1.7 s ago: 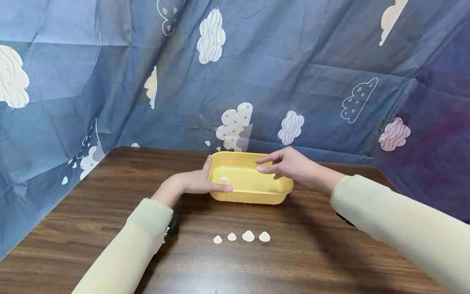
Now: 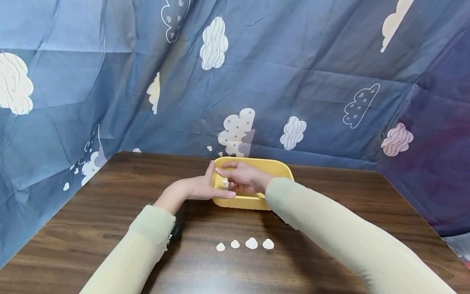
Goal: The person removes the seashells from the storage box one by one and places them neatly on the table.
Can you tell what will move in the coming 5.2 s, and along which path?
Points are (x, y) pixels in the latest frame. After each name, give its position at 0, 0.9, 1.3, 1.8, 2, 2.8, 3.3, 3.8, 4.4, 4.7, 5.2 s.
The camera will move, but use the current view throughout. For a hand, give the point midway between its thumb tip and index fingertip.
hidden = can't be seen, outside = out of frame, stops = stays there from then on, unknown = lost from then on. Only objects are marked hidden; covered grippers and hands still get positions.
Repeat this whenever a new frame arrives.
small white seashell: hidden (233, 177) (236, 178) (235, 180) (234, 180) (235, 169) (259, 184) (276, 222) (284, 241) stops
right hand: (226, 169) (238, 174) (243, 180) (242, 182) (241, 182) (241, 172) (264, 186) (281, 222) (288, 242) stops

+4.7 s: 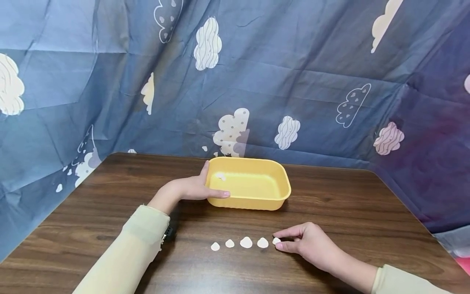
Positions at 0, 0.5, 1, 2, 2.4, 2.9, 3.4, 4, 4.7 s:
right hand: (280, 242) (281, 242) (277, 227) (248, 177) (240, 181) (225, 177) (228, 164) (236, 173) (240, 183)

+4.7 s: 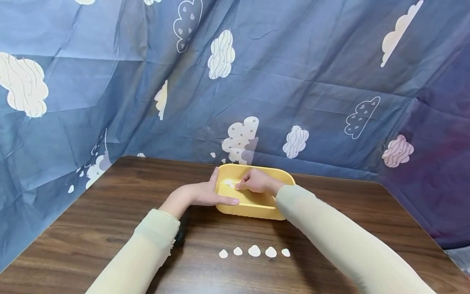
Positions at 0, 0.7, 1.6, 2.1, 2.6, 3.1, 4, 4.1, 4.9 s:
small white seashell: (237, 185) (238, 189) (237, 193) (240, 191) (250, 183) (254, 182) (241, 208) (238, 242) (228, 269)
right hand: (248, 190) (245, 191) (245, 195) (248, 194) (259, 185) (261, 185) (252, 192) (250, 201) outside

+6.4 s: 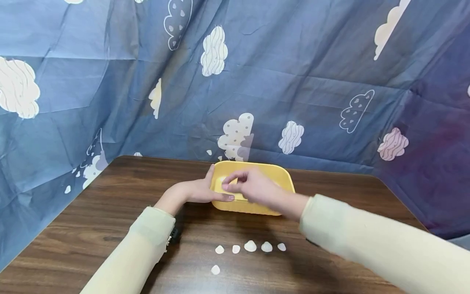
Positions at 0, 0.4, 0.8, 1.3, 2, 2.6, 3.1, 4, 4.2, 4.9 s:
small white seashell: (228, 182) (228, 182) (227, 185) (234, 184) (238, 188) (238, 190) (238, 183) (232, 214) (231, 247) (234, 273)
right hand: (230, 191) (236, 174) (234, 186) (240, 186) (243, 189) (244, 191) (242, 186) (236, 217) (235, 250) (238, 277)

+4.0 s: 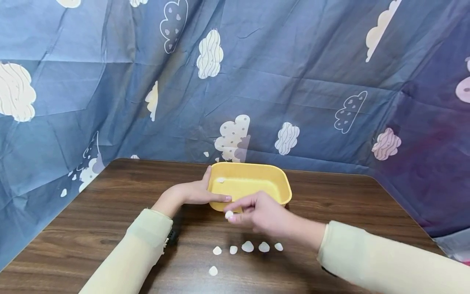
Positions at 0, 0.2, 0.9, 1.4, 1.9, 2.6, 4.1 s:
small white seashell: (229, 215) (228, 247) (232, 273) stops
larger white seashell: (220, 180) (220, 180) (220, 180) (220, 180) (220, 180) (220, 180) (231, 190)
right hand: (233, 217) (232, 250) (235, 277) (236, 226) (231, 174) (227, 174) (235, 184)

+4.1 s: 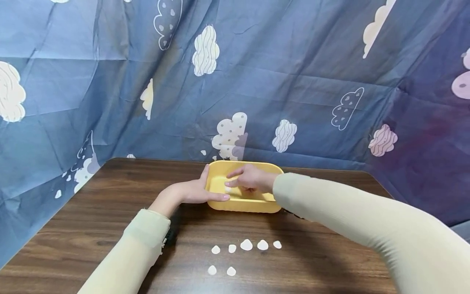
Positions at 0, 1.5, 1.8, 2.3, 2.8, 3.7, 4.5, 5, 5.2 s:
larger white seashell: (228, 189) (232, 188) (235, 172) (242, 223) (248, 267) stops
right hand: (233, 182) (237, 189) (241, 176) (248, 225) (256, 271) (255, 248) (262, 186) (254, 191) (246, 193)

